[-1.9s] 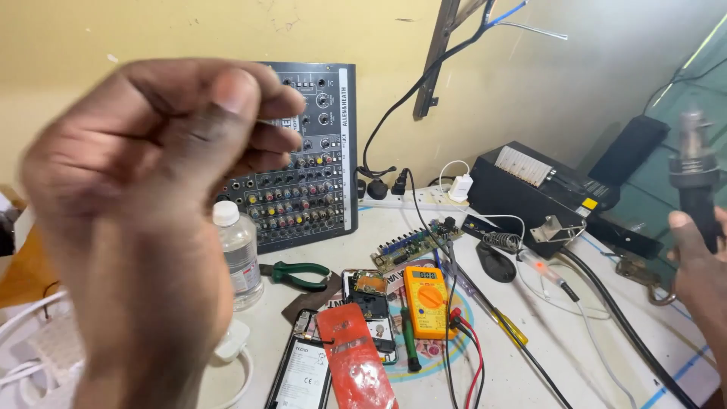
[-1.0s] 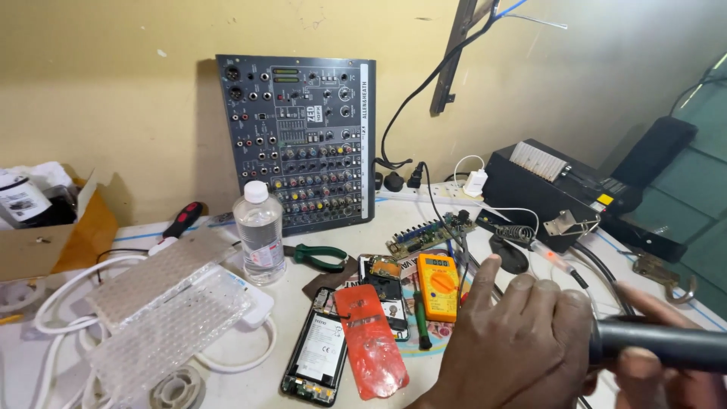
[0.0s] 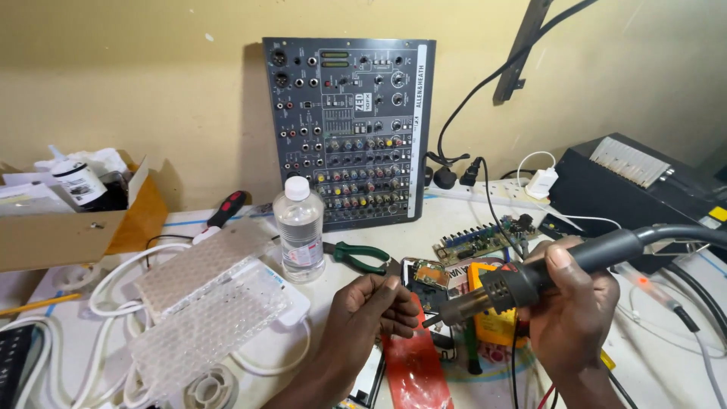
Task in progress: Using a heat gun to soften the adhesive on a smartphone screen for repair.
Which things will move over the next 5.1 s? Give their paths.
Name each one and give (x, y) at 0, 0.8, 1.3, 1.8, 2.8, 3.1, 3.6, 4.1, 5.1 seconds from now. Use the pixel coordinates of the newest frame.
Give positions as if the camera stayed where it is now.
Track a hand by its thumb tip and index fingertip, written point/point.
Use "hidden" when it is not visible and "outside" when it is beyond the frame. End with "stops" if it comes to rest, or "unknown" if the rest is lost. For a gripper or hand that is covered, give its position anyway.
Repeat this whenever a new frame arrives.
black heat gun: (540, 278) (577, 263) (598, 282) (610, 267) (573, 264) (563, 265) (529, 276) (457, 323) (435, 341)
smartphone with exposed battery: (368, 373) (368, 373) (368, 373) (368, 373) (377, 359) (374, 356) (349, 319) (339, 313) (340, 307)
red phone back cover: (415, 364) (415, 364) (415, 364) (418, 363) (429, 342) stops
left hand: (393, 278)/(408, 300) (394, 286)/(399, 295) (393, 296)/(396, 295) (393, 314)/(392, 279) (392, 373)/(356, 311) (384, 366)/(349, 299) (334, 288)/(367, 296) (325, 286)/(361, 285) (322, 285)/(365, 280)
right hand: (556, 253)/(542, 270) (613, 243)/(603, 256) (644, 241)/(622, 268) (652, 235)/(627, 262) (614, 232)/(595, 244) (595, 235)/(577, 255) (563, 255)/(561, 270) (469, 312)/(463, 315) (434, 345)/(432, 342)

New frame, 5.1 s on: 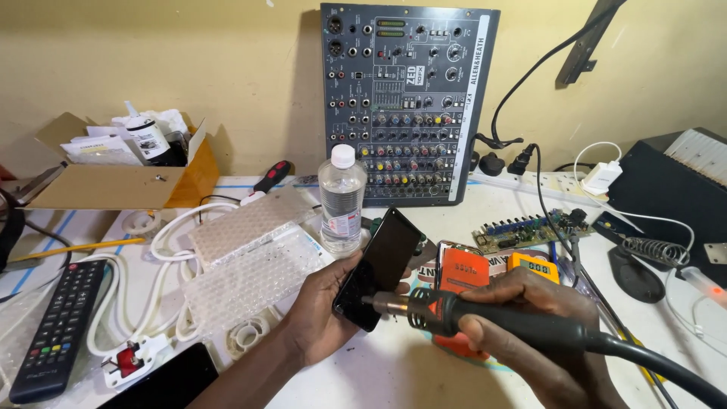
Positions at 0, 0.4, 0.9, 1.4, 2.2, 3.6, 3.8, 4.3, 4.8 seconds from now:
black heat gun: (471, 317) (508, 250) (471, 308) (497, 263) (494, 295) (495, 303) (513, 267) (529, 267) (512, 294)
smartphone with exposed battery: (379, 269) (382, 271) (377, 267) (382, 272) (375, 263) (379, 266) (381, 267) (393, 279) (399, 290)
left hand: (359, 253)/(402, 255) (364, 254)/(405, 253) (356, 258)/(393, 251) (362, 263)/(391, 243) (366, 258)/(385, 232) (365, 258)/(383, 237) (366, 259)/(376, 236) (377, 258)/(388, 241) (381, 263)/(387, 249)
right hand: (470, 320)/(467, 318) (504, 258)/(513, 245) (472, 312)/(470, 294) (494, 274)/(498, 256) (488, 291)/(492, 289) (494, 305)/(492, 296) (507, 271)/(511, 266) (524, 262)/(525, 262) (494, 299)/(501, 299)

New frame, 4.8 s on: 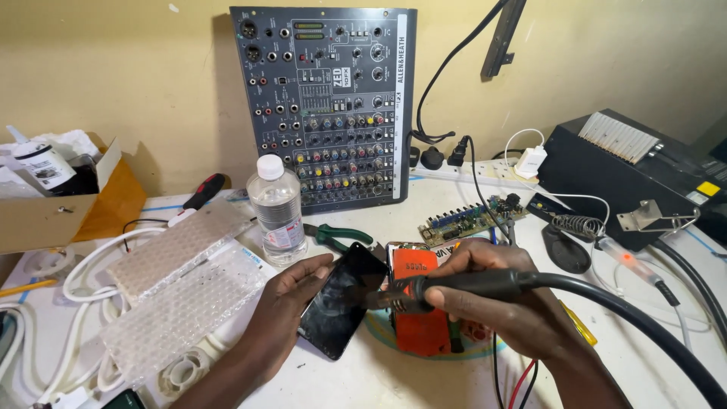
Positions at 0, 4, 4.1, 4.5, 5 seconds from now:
black heat gun: (449, 289) (468, 267) (469, 268) (470, 268) (441, 315)
intact black smartphone: (123, 402) hidden (74, 293) (131, 278) (115, 283)
clear bubble wrap sleeve: (182, 312) (182, 312) (189, 243) (180, 246) (176, 289)
right hand: (431, 297)/(440, 295) (454, 269)/(456, 262) (456, 269)/(458, 261) (456, 266)/(459, 257) (435, 312)/(432, 296)

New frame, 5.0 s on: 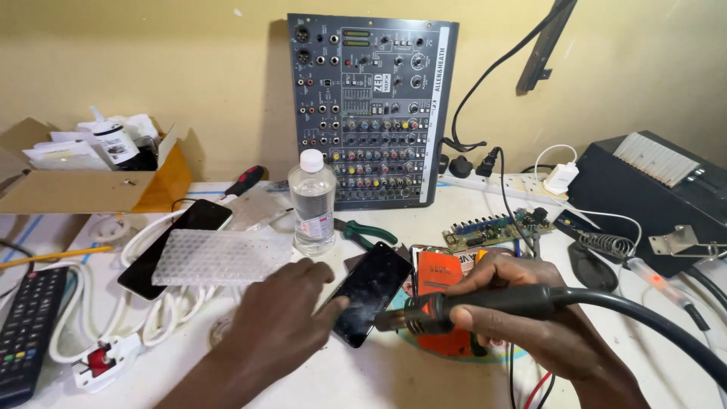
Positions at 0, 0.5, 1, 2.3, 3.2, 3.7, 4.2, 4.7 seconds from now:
black heat gun: (466, 309) (504, 265) (453, 313) (481, 261) (480, 265) (505, 273) (494, 234) (485, 238)
smartphone with exposed battery: (368, 293) (369, 289) (363, 258) (363, 261) (366, 267) (363, 265) (338, 283) (338, 287)
left hand: (338, 297)/(322, 289) (365, 290)/(348, 288) (366, 274)/(368, 245) (360, 265)/(370, 237) (363, 268)/(377, 248) (361, 266)/(377, 252) (343, 256)/(382, 267) (350, 259)/(395, 277)
right hand: (461, 305)/(458, 292) (493, 263)/(498, 260) (454, 316)/(449, 308) (474, 269)/(481, 252) (465, 274)/(473, 255) (487, 276)/(489, 265) (489, 254)/(497, 206) (484, 256)/(479, 218)

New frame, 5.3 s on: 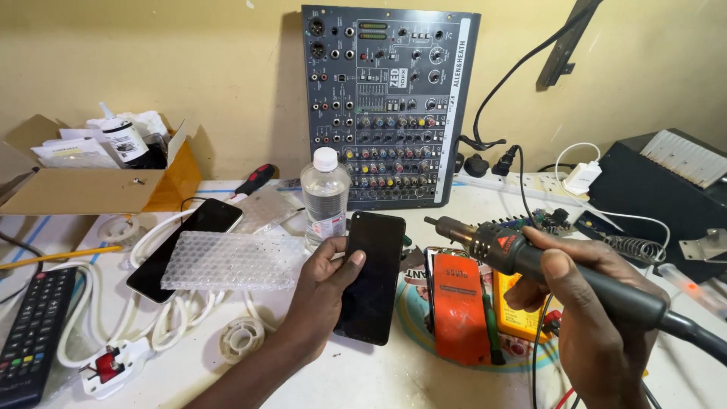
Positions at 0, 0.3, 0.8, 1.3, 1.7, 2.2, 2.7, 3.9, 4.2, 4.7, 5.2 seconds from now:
black heat gun: (534, 259) (505, 297) (489, 281) (483, 302) (466, 318) (476, 270) (462, 328) (456, 279) (459, 273) (468, 260) (488, 256)
smartphone with exposed battery: (369, 277) (367, 272) (366, 272) (366, 271) (365, 268) (366, 269) (365, 268) (368, 270) (370, 270) (405, 250) (399, 240)
left hand: (364, 254)/(366, 253) (357, 251)/(369, 243) (347, 245)/(364, 242) (347, 243)/(365, 243) (347, 241)/(360, 246) (346, 243)/(358, 247) (344, 241)/(360, 230) (347, 244)/(365, 235) (366, 254)/(369, 233) (405, 278)/(381, 217) (400, 272)/(388, 222)
right hand: (552, 256)/(534, 231) (512, 282)/(497, 270) (485, 283)/(478, 264) (481, 297)/(472, 281) (453, 325)/(451, 315) (468, 292)/(471, 251) (457, 337)/(454, 318) (442, 302)/(450, 257) (443, 301)/(453, 251) (453, 286)/(462, 238) (472, 271)/(487, 230)

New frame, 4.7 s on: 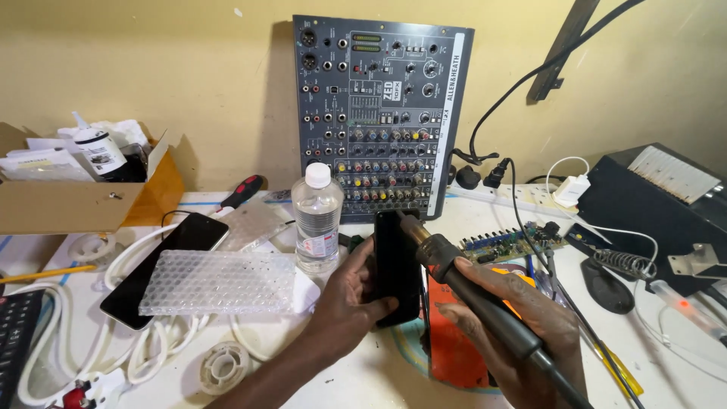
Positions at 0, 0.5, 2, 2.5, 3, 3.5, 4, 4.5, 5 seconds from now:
black heat gun: (466, 286) (486, 282) (486, 282) (486, 282) (480, 320) (482, 311) (459, 329) (455, 333) (482, 288)
smartphone with exposed battery: (398, 268) (391, 258) (390, 257) (388, 256) (388, 252) (385, 249) (383, 253) stops
left hand: (398, 299)/(372, 234) (392, 291)/(380, 239) (390, 287)/(383, 239) (388, 284)/(372, 240) (384, 281)/(361, 241) (375, 268)/(356, 238) (378, 259)/(358, 235) (376, 264)/(354, 240) (377, 265)/(356, 238)
right hand: (450, 313)/(459, 263) (470, 299)/(486, 255) (470, 293)/(478, 259) (484, 293)/(492, 258) (469, 327)/(465, 312) (470, 323)/(465, 292) (445, 347)/(442, 320) (444, 350)/(442, 322) (472, 314)/(471, 270)

